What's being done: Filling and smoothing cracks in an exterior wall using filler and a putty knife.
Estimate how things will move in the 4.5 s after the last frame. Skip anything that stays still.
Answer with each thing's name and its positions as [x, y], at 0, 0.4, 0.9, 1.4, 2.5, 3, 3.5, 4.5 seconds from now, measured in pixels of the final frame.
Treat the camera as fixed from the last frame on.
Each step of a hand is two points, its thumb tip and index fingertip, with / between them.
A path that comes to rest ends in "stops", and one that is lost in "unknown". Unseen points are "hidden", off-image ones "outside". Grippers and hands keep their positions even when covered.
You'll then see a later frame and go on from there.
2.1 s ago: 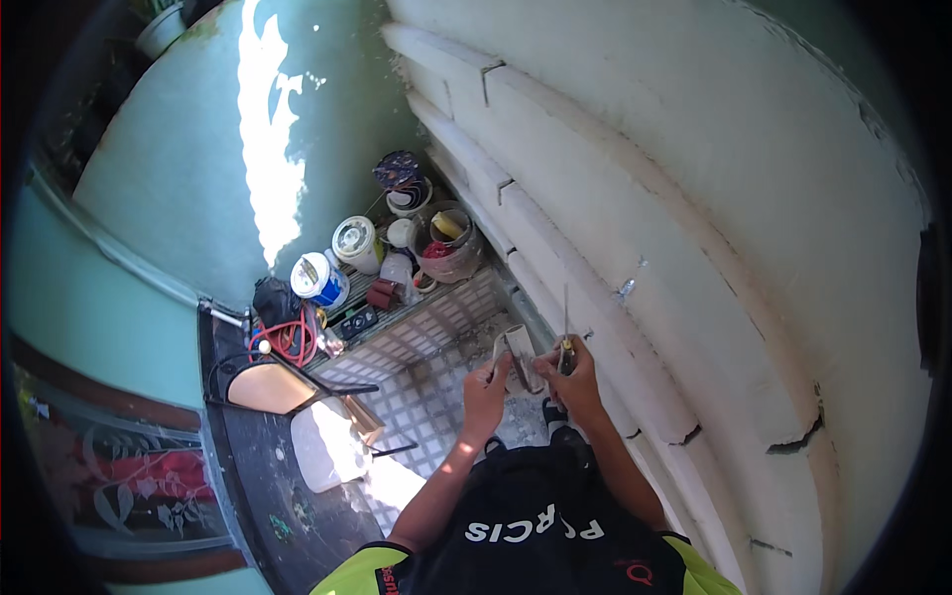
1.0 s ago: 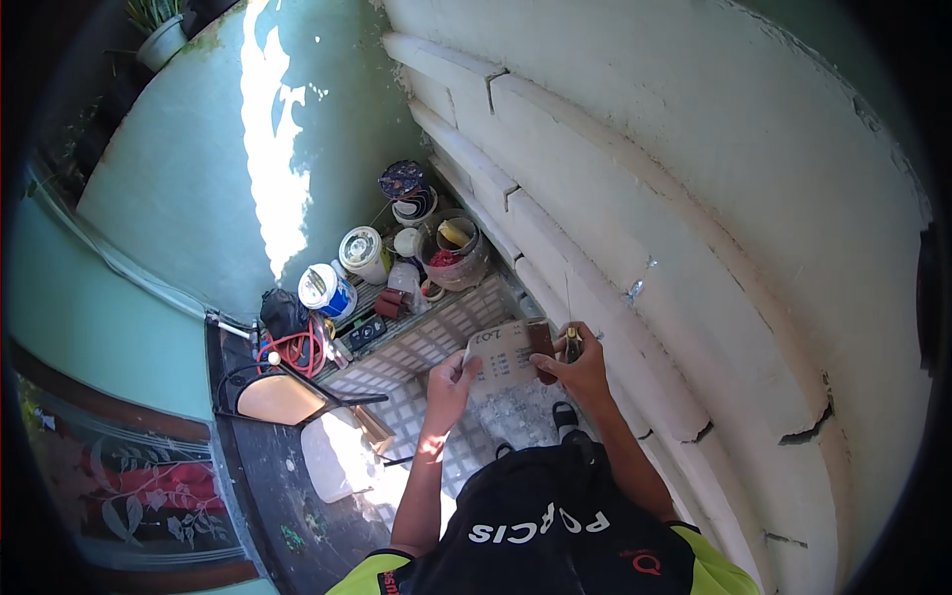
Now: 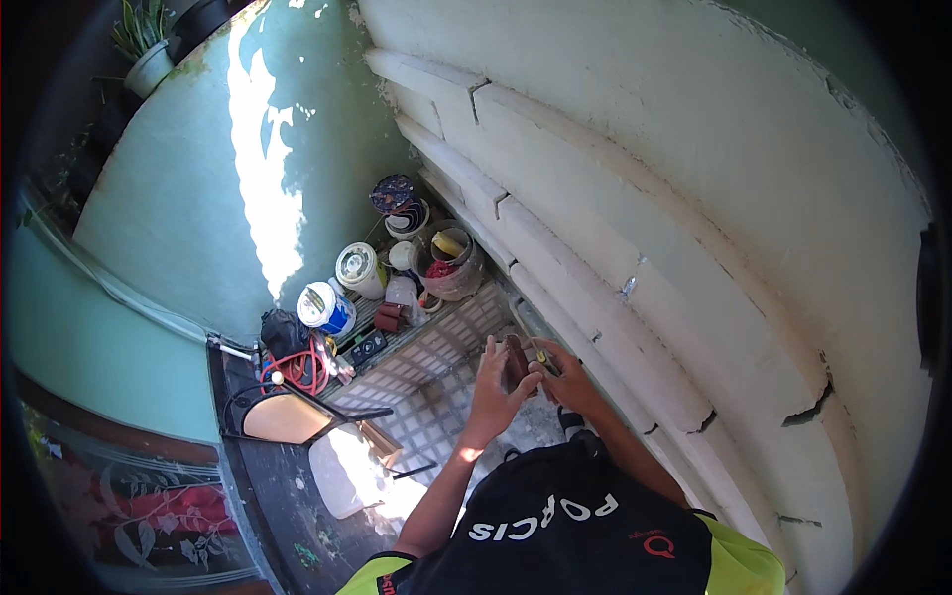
putty knife with black and yellow handle: [540, 354] [545, 347] [565, 347] [585, 364] [639, 427] [662, 463] [667, 486] [658, 478]
reddish-brown sandpaper sheet: [515, 364] [512, 370] [521, 376] [528, 380] [608, 445] [636, 472] [636, 494] [622, 478]
left hand: [531, 378]/[508, 343] [518, 385]/[509, 351] [517, 410]/[509, 369] [503, 390]/[479, 365] [578, 470]/[592, 442] [622, 490]/[619, 461] [622, 504]/[619, 475] [617, 477]/[603, 462]
right hand: [527, 370]/[531, 344] [525, 383]/[532, 347] [532, 371]/[561, 347] [550, 390]/[578, 371] [602, 464]/[620, 432] [630, 478]/[649, 461] [641, 510]/[656, 485] [629, 494]/[645, 477]

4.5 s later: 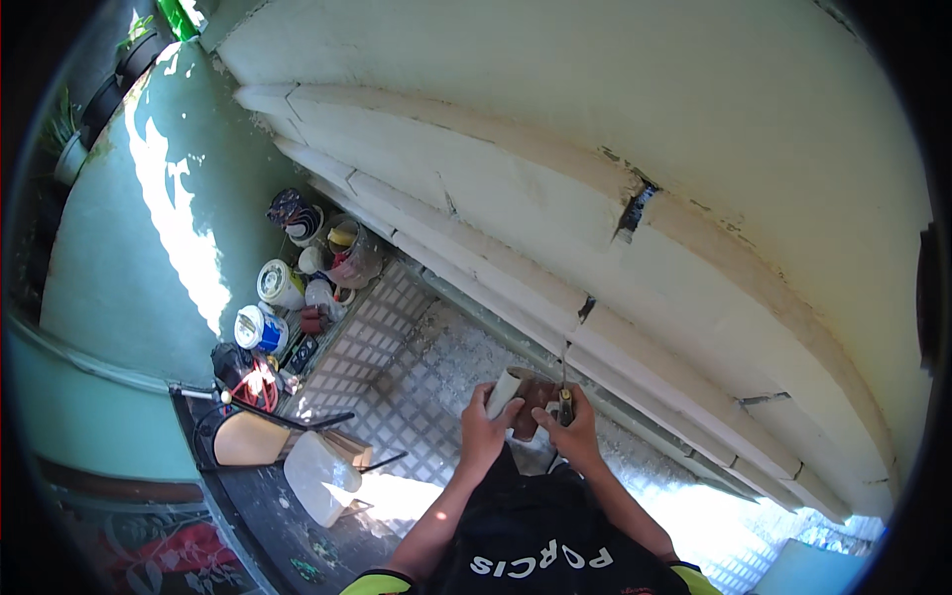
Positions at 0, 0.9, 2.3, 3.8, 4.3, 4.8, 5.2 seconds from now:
putty knife with black and yellow handle: [565, 390] [516, 387] [632, 410] [584, 414] [597, 417] [585, 428] [554, 442]
reddish-brown sandpaper sheet: [522, 399] [494, 378] [580, 432] [569, 448] [587, 442] [690, 472] [792, 500]
left hand: [514, 398]/[498, 387] [489, 391]/[482, 362] [569, 440]/[576, 413] [556, 464]/[571, 431] [573, 436]/[587, 409] [583, 423]/[584, 420] [559, 423]/[558, 422]
right hand: [534, 414]/[552, 393] [484, 407]/[518, 381] [590, 428]/[616, 418] [593, 424]/[586, 413] [569, 446]/[601, 406] [674, 483]/[689, 452] [784, 503]/[810, 484]

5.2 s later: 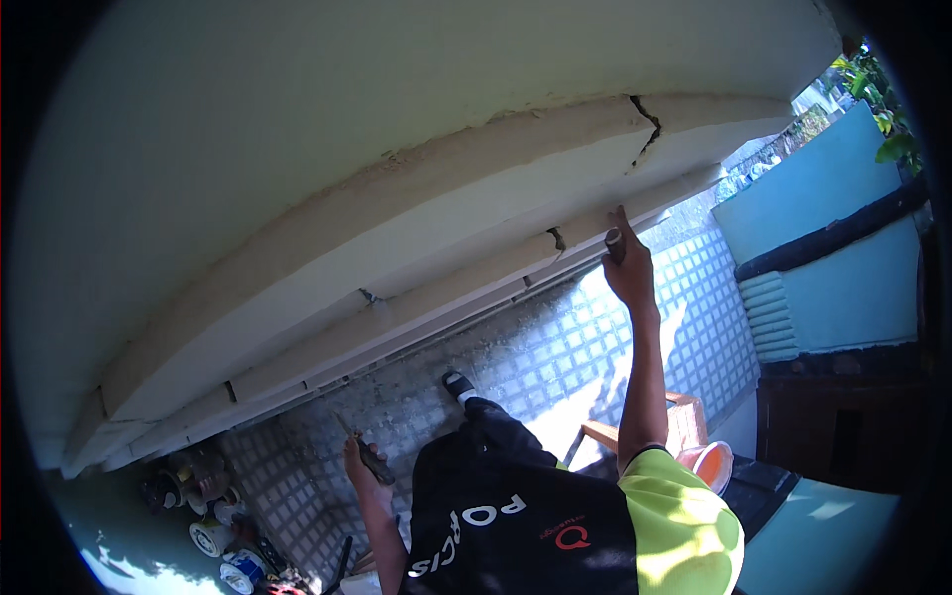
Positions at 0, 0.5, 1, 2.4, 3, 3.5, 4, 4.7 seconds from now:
putty knife with black and yellow handle: [364, 451] [394, 477] [472, 453] [405, 396] [420, 376] [392, 371] [391, 372] [421, 352]
reddish-brown sandpaper sheet: [614, 245] [595, 248] [590, 243] [670, 192] [714, 177] [702, 197] [670, 193] [711, 177]
left hand: [345, 440]/[352, 435] [381, 473]/[388, 471] [463, 446]/[465, 447] [397, 390]/[392, 386] [451, 365]/[409, 356] [428, 353]/[401, 348] [423, 354]/[398, 352] [417, 347]/[413, 325]
right hand: [611, 256]/[616, 213] [596, 257]/[599, 209] [590, 255]/[589, 209] [670, 205]/[668, 189] [702, 190]/[697, 172] [699, 200]/[707, 184] [682, 216]/[681, 188] [710, 196]/[706, 174]

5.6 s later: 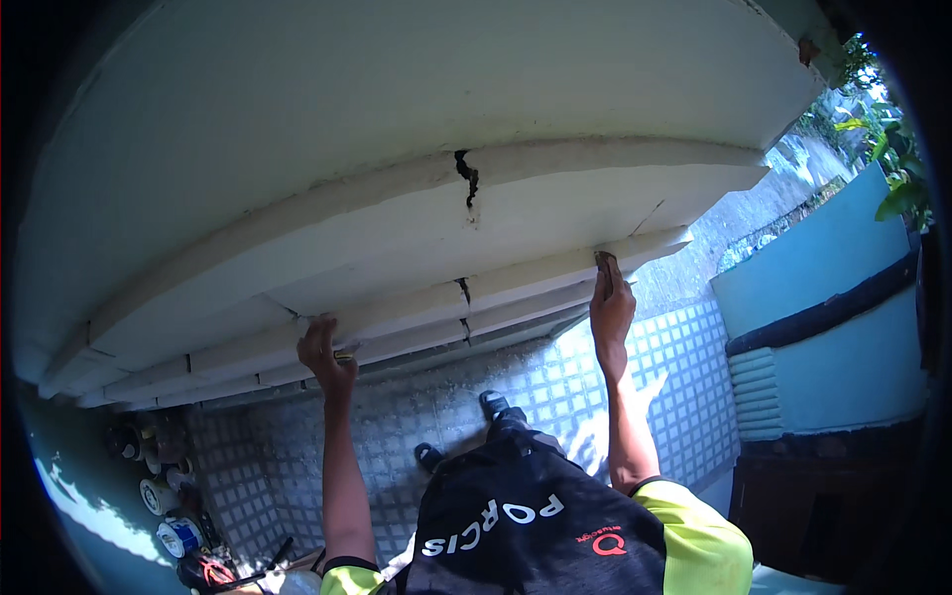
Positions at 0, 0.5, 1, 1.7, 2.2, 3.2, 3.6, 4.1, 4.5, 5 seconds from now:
reddish-brown sandpaper sheet: [604, 263] [634, 257] [652, 247] [659, 247] [676, 242] [626, 260] [585, 265] [513, 279] [629, 251] [650, 253]
right hand: [599, 274]/[604, 256] [631, 264]/[633, 245] [649, 254]/[651, 238] [661, 254]/[659, 241] [673, 251]/[677, 242] [612, 269]/[612, 251] [576, 279]/[580, 257] [520, 296]/[518, 272] [629, 257]/[631, 242] [657, 256]/[654, 242]

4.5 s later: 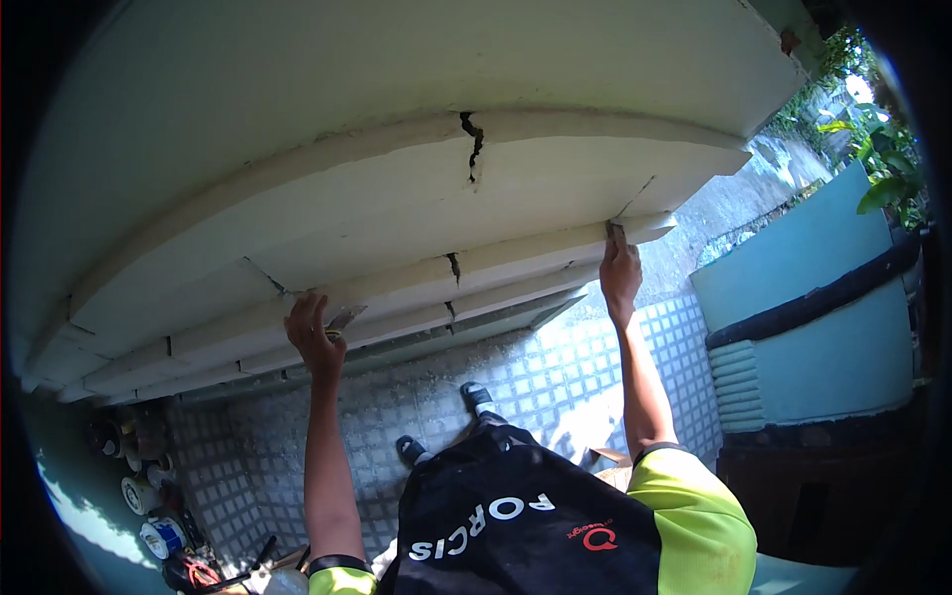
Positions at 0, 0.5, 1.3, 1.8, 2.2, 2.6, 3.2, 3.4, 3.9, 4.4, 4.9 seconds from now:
putty knife with black and yellow handle: [335, 329] [323, 335] [327, 329] [327, 331] [326, 327] [327, 381] [330, 473] [313, 484] [264, 458] [206, 426] [157, 389]
reddish-brown sandpaper sheet: [614, 235] [635, 238] [643, 263] [628, 237] [622, 236] [584, 251] [378, 293] [469, 263] [348, 305] [365, 292] [294, 316]
left hand: [327, 334]/[323, 299] [321, 331]/[308, 309] [320, 329]/[311, 306] [323, 328]/[311, 305] [325, 328]/[311, 305] [337, 385]/[316, 366] [346, 484]/[315, 466] [325, 489]/[295, 472] [282, 457]/[253, 440] [215, 418]/[203, 413] [158, 387]/[151, 374]
right hand: [614, 241]/[616, 226] [641, 241]/[638, 227] [654, 254]/[644, 240] [628, 246]/[630, 227] [623, 249]/[621, 228] [572, 257]/[578, 237] [390, 319]/[370, 292] [472, 286]/[460, 257] [354, 320]/[352, 297] [353, 320]/[357, 295] [308, 342]/[302, 312]

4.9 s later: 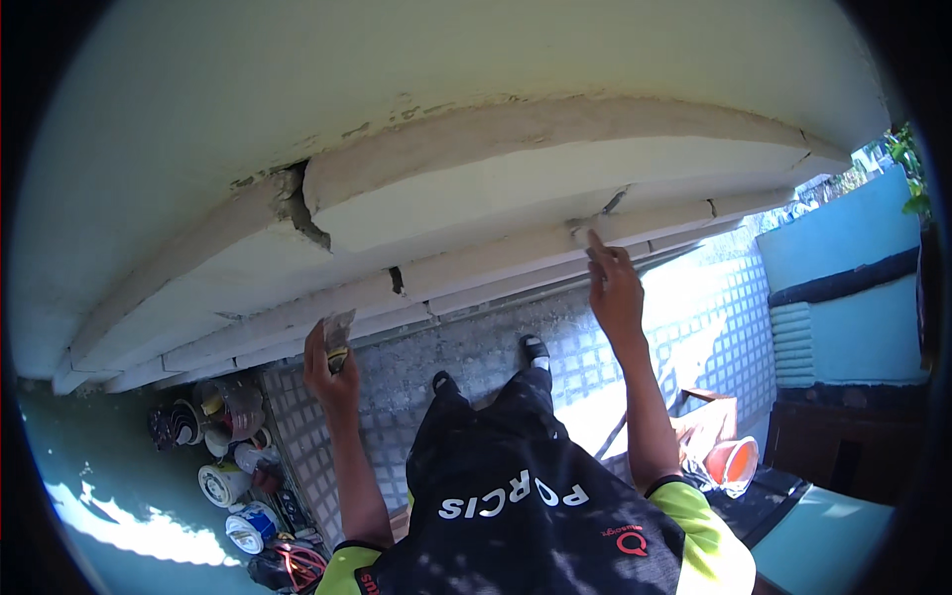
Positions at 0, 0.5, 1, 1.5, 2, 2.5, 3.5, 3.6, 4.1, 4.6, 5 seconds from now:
putty knife with black and yellow handle: [338, 347] [352, 327] [355, 330] [353, 332] [352, 333] [348, 336] [330, 334] [327, 331] [340, 334] stops
reddish-brown sandpaper sheet: [585, 238] [468, 274] [463, 264] [495, 257] [485, 259] [514, 257] [678, 216] [670, 219] [682, 217] [640, 229] [639, 226]
left hand: [338, 342]/[327, 326] [344, 332]/[348, 297] [347, 331]/[352, 297] [348, 334]/[352, 300] [349, 331]/[350, 298] [343, 333]/[345, 299] [333, 320]/[327, 296] [331, 318]/[324, 296] [337, 319]/[323, 298] stops
right hand: [601, 265]/[601, 234] [477, 299]/[478, 261] [471, 284]/[481, 255] [484, 278]/[499, 247] [473, 281]/[485, 252] [502, 279]/[511, 250] [670, 229]/[676, 213] [661, 233]/[667, 215] [677, 227]/[683, 213] [646, 239]/[652, 220] [634, 239]/[640, 220]

